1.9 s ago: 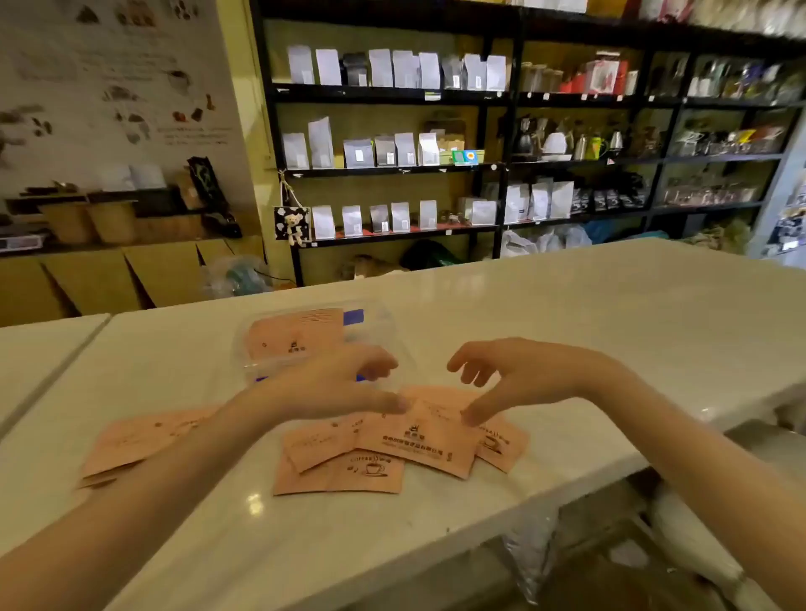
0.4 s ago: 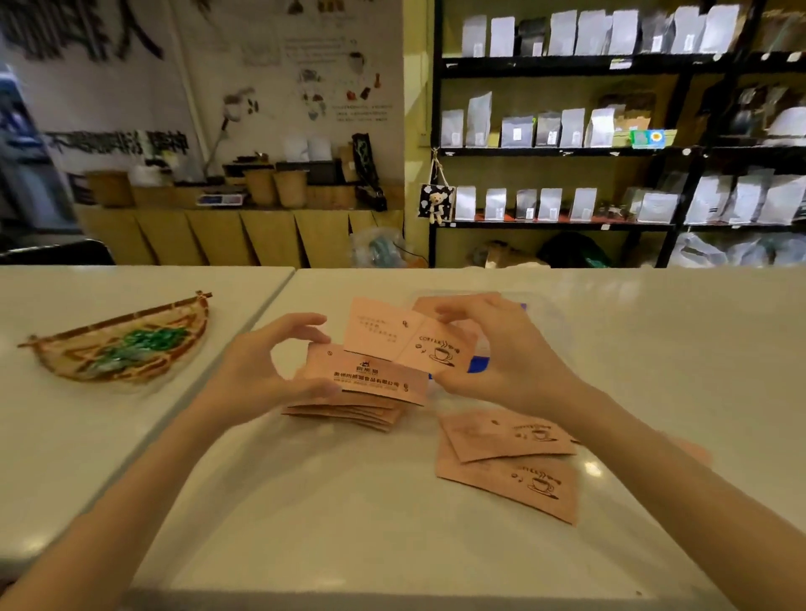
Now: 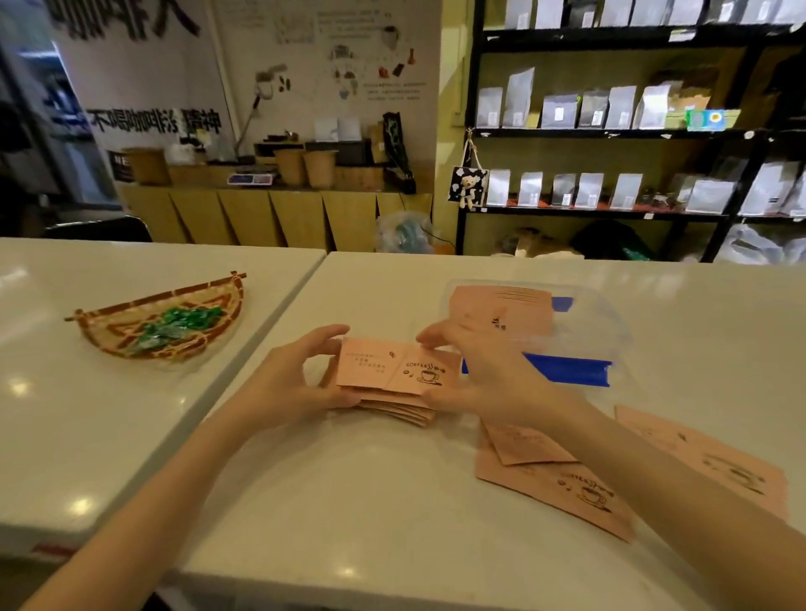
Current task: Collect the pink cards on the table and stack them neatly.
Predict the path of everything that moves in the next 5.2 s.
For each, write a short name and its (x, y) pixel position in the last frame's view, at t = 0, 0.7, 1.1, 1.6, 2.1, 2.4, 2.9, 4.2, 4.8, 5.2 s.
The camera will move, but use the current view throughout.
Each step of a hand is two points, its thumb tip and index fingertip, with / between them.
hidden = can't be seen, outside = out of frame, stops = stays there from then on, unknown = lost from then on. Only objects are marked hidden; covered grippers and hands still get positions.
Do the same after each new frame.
pink card with coffee cup print: (398, 368) (378, 377) (378, 377) (378, 377) hidden hidden hidden hidden hidden hidden
pink card with coffee cup print: (529, 445) (529, 445) (555, 443) (616, 422) (515, 309) (397, 344) (381, 378) (398, 383) stops
pink card with coffee cup print: (554, 486) (554, 486) (554, 486) (566, 483) (480, 371) (393, 380) hidden hidden hidden hidden
pink card with coffee cup print: (700, 459) (700, 459) (700, 459) (700, 459) (700, 459) (700, 459) (700, 459) (751, 473) (759, 403) (536, 336)
left hand: (363, 395)/(353, 320) (529, 483)/(515, 398) (528, 488)/(508, 406) (529, 487)/(529, 420) (447, 402)/(433, 325) (369, 397)/(360, 332) (368, 414)/(344, 327) (674, 465)/(665, 408) (666, 409)/(641, 321) (467, 344)/(462, 276)
right hand: (417, 391)/(407, 336) (576, 448)/(561, 397) (592, 461)/(581, 409) (647, 451)/(649, 397) (544, 351)/(555, 287) (426, 369)/(432, 314) (406, 396)/(408, 345) (748, 501)/(740, 444) (739, 431)/(717, 364) (529, 356)/(529, 297)

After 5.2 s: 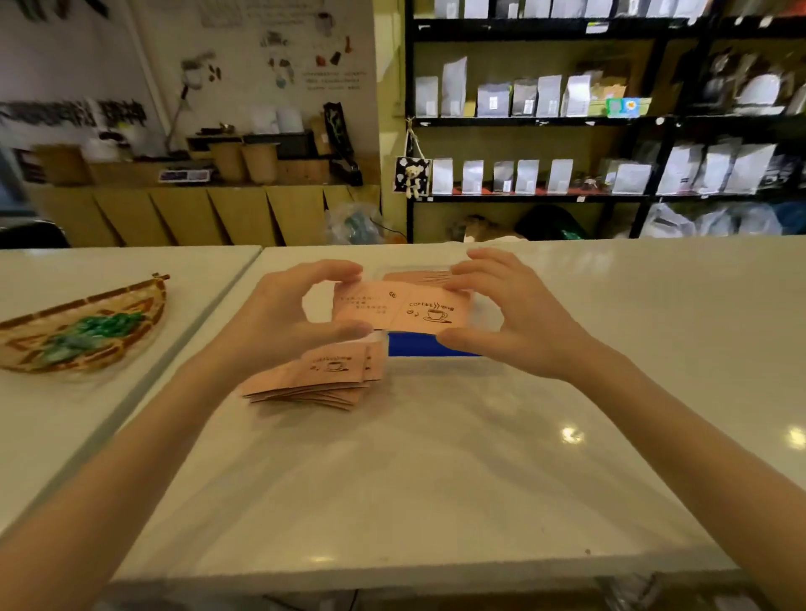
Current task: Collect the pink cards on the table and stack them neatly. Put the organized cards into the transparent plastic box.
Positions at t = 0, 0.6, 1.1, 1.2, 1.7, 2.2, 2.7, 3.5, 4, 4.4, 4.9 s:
pink card with coffee cup print: (402, 307) (303, 362) (304, 368) (306, 369) (305, 378) hidden hidden hidden hidden hidden hidden
stack of pink cards: (317, 379) (317, 379) (317, 379) (303, 371) (303, 374) (326, 372) (434, 397) (442, 406) (443, 398) stops
left hand: (375, 325)/(369, 261) (277, 382)/(281, 340) (284, 370)/(304, 341) (283, 370)/(301, 347) (277, 392)/(293, 360) (311, 404)/(318, 343) (423, 424)/(424, 365) (405, 441)/(404, 360) (419, 424)/(421, 359) (412, 406)/(414, 360) (414, 403)/(416, 347)
right hand: (434, 331)/(434, 276) (328, 378)/(330, 335) (293, 349)/(289, 310) (300, 361)/(298, 326) (302, 379)/(307, 351) (335, 393)/(332, 336) (441, 422)/(437, 365) (471, 445)/(462, 368) (463, 438)/(457, 359) (470, 420)/(463, 361) (482, 406)/(469, 354)

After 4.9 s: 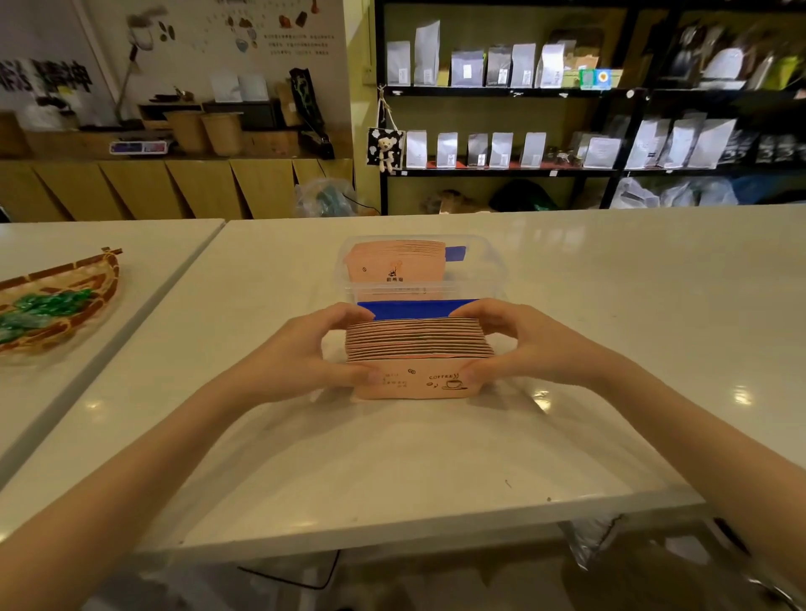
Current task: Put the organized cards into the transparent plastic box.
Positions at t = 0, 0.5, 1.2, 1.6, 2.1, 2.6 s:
stack of pink cards: (417, 358) (416, 351) (403, 260) (400, 283) stops
left hand: (385, 369)/(387, 314) (383, 358)/(391, 319) (376, 266)/(376, 247) (366, 286)/(370, 273) (365, 278)/(377, 251) (366, 276)/(375, 257)
right hand: (452, 369)/(440, 319) (449, 360)/(435, 321) (429, 264)/(421, 237) (425, 281)/(415, 263) (422, 281)/(416, 259) (420, 273)/(417, 254)

